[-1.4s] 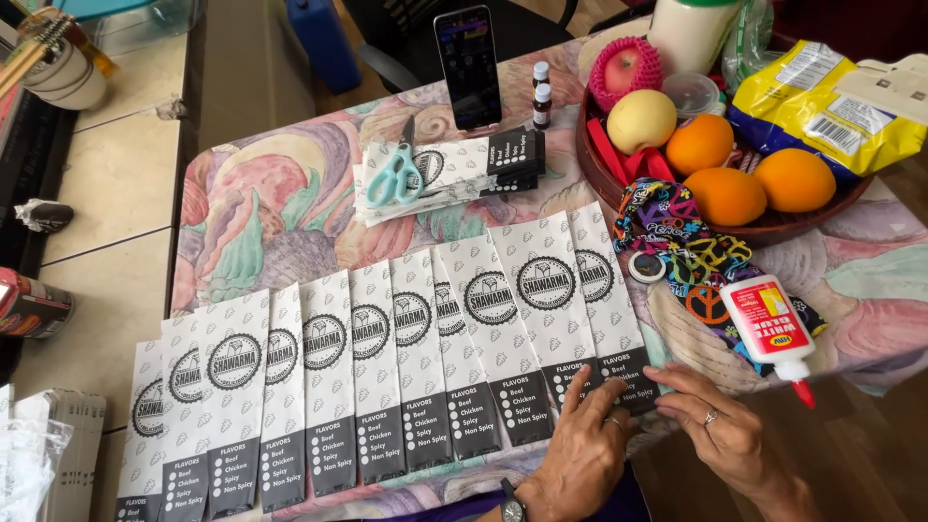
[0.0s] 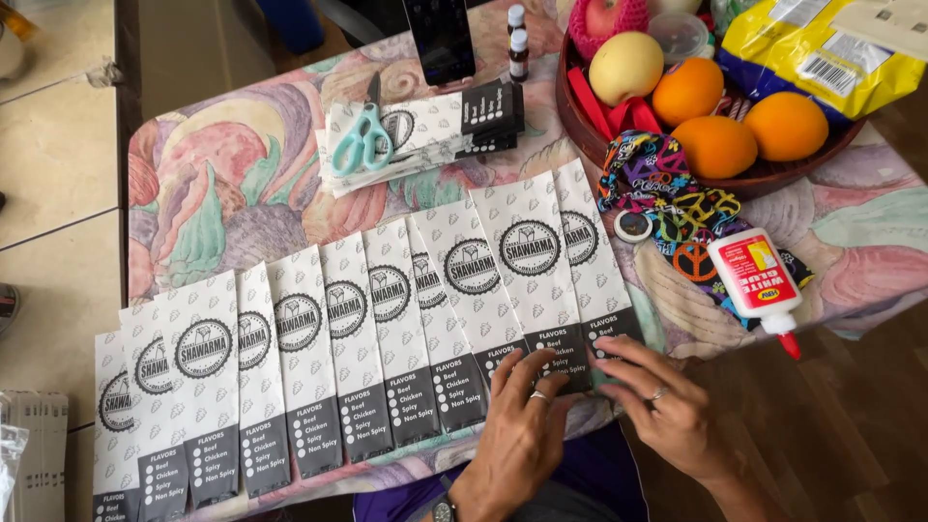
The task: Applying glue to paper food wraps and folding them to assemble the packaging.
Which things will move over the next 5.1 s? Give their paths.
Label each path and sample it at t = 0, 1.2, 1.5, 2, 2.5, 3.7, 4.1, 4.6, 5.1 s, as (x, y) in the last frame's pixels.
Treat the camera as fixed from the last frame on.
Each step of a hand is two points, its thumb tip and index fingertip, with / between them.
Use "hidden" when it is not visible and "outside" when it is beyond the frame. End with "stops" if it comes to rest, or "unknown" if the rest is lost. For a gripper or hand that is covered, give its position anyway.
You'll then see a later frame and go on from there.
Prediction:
left hand: (567, 393)/(564, 376) (542, 390)/(549, 373) (570, 378)/(554, 369) (549, 392)/(556, 381) (500, 416)/(503, 409) (509, 394)/(505, 386) (461, 433)/(456, 413) (454, 437)/(450, 430) (457, 423)/(448, 429)
right hand: (606, 383)/(597, 361) (591, 370)/(590, 360) (595, 370)/(589, 361) (593, 368)/(582, 360) (545, 410)/(539, 396) (538, 389)/(534, 382) (496, 424)/(483, 403) (492, 425)/(485, 416) (480, 413)/(486, 416)

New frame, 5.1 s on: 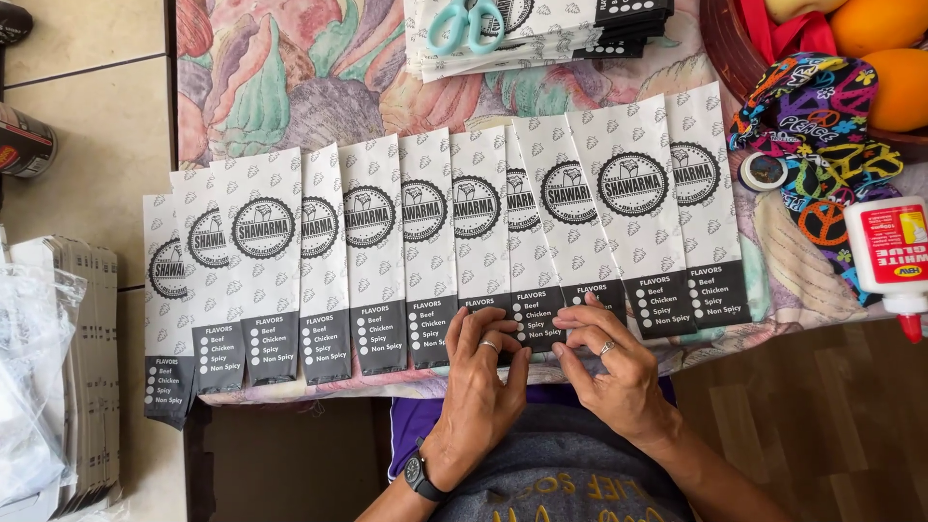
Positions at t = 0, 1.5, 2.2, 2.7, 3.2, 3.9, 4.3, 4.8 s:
left hand: (525, 349)/(517, 354) (504, 368)/(498, 352) (483, 370)/(480, 361) (476, 361)/(482, 359) (479, 357)/(470, 356) (470, 355)/(477, 344) (458, 373)/(468, 364) (426, 379)/(422, 366)
right hand: (557, 343)/(564, 347) (550, 348)/(534, 327) (519, 366)/(516, 356) (522, 352)/(518, 344) (501, 350)/(512, 340) (507, 346)/(510, 341) (518, 344)/(504, 338) (457, 373)/(452, 357)

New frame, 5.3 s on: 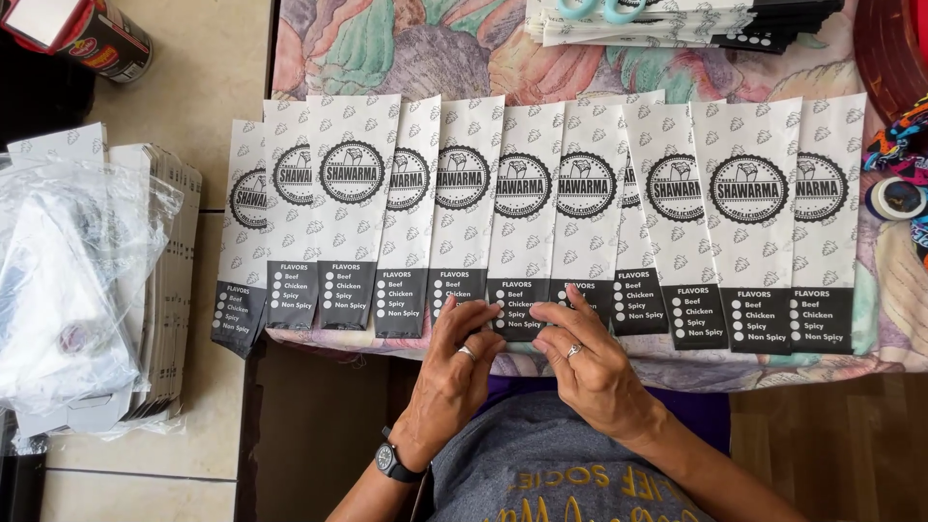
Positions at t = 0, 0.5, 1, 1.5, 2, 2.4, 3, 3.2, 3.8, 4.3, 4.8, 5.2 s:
shawarma paper wrap: (586, 223) (586, 223) (586, 223) (586, 223) (616, 234) (605, 243) stops
shawarma paper wrap: (522, 223) (520, 221) (521, 227) (520, 227) (572, 222) (571, 222) (571, 222) (571, 222) (571, 222) (571, 222) (571, 222) (585, 227)
shawarma paper wrap: (463, 218) (463, 218) (463, 218) (463, 218) (488, 218) (490, 224) (492, 226) (491, 225) (491, 224) (491, 224) (491, 226) (533, 224)
shawarma paper wrap: (406, 218) (406, 218) (406, 218) (406, 218) (406, 218) (406, 218) (406, 218) (406, 218) (406, 218) (406, 218) (405, 220) (468, 222)
left hand: (498, 342)/(498, 340) (493, 331)/(488, 329) (489, 333)/(492, 329) (487, 339)/(492, 330) (544, 346)/(521, 310) (482, 353)/(483, 338) (470, 349)/(475, 347) (475, 343)/(477, 344) (479, 335)/(473, 331) (489, 335)/(473, 323) (435, 321)/(436, 304) (505, 334)/(491, 305)
right hand: (537, 338)/(536, 332) (537, 334)/(542, 337) (539, 333)/(533, 325) (537, 336)/(535, 324) (583, 335)/(578, 315) (520, 353)/(514, 335) (516, 345)/(514, 335) (519, 337)/(514, 335) (516, 334)/(523, 339) (523, 333)/(527, 337) (514, 334)/(509, 331) (546, 338)/(528, 326)

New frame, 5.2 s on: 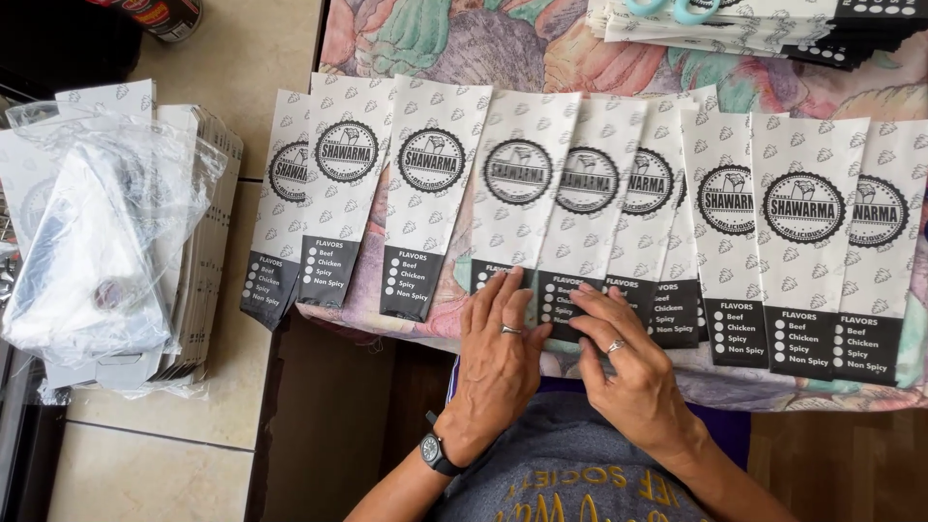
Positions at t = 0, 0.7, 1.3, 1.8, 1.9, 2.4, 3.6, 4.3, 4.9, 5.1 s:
shawarma paper wrap: (581, 218) (555, 213) stops
shawarma paper wrap: (512, 210) (519, 217) (519, 217) (519, 217) (518, 217) (518, 211) (602, 209) stops
shawarma paper wrap: (426, 200) (426, 200) (426, 200) (426, 200) (426, 200) (426, 200) (488, 201) stops
left hand: (542, 327)/(531, 296) (489, 340)/(488, 327) (490, 326)/(483, 333) (486, 321)/(479, 309) (485, 320)/(480, 307) (504, 321)/(480, 300) (458, 335)/(459, 299) (455, 331)/(465, 326) (469, 316)/(462, 321) (469, 315)/(455, 317)
right hand: (585, 335)/(569, 321) (518, 348)/(522, 333) (527, 327)/(529, 337) (525, 323)/(528, 322) (514, 324)/(528, 321) (527, 323)/(525, 319) (507, 342)/(505, 323) (494, 339)/(496, 325) (494, 318)/(505, 333) (492, 317)/(508, 333)

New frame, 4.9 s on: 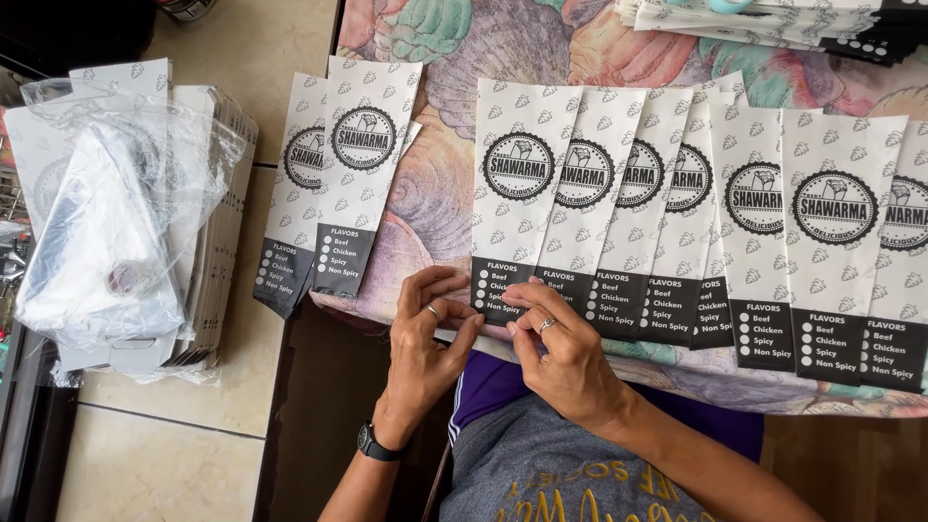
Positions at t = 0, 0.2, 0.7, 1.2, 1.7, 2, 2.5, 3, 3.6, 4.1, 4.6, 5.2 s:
shawarma paper wrap: (513, 206) (513, 206) (510, 208) (510, 207) (514, 207) (541, 210) (563, 203) stops
shawarma paper wrap: (357, 177) (357, 177) (357, 177) (357, 177) (353, 179) (452, 187) (490, 194) stops
left hand: (482, 316)/(474, 320) (481, 314)/(468, 316) (478, 310)/(457, 308) (503, 317)/(464, 300) (419, 264)/(389, 242) (504, 288)/(485, 253) (453, 321)/(456, 295) (454, 321)/(455, 315) (458, 307)/(444, 300) (455, 302)/(438, 284) (478, 312)/(445, 284) (362, 254)/(293, 217)
right hand: (508, 319)/(518, 334) (505, 318)/(521, 334) (497, 320)/(512, 324) (511, 325)/(519, 324) (512, 322)/(504, 321) (543, 327)/(526, 310) (479, 333)/(479, 309) (476, 326)/(486, 323) (482, 312)/(498, 323) (472, 311)/(493, 308) (483, 315)/(492, 304) (479, 315)/(482, 301)

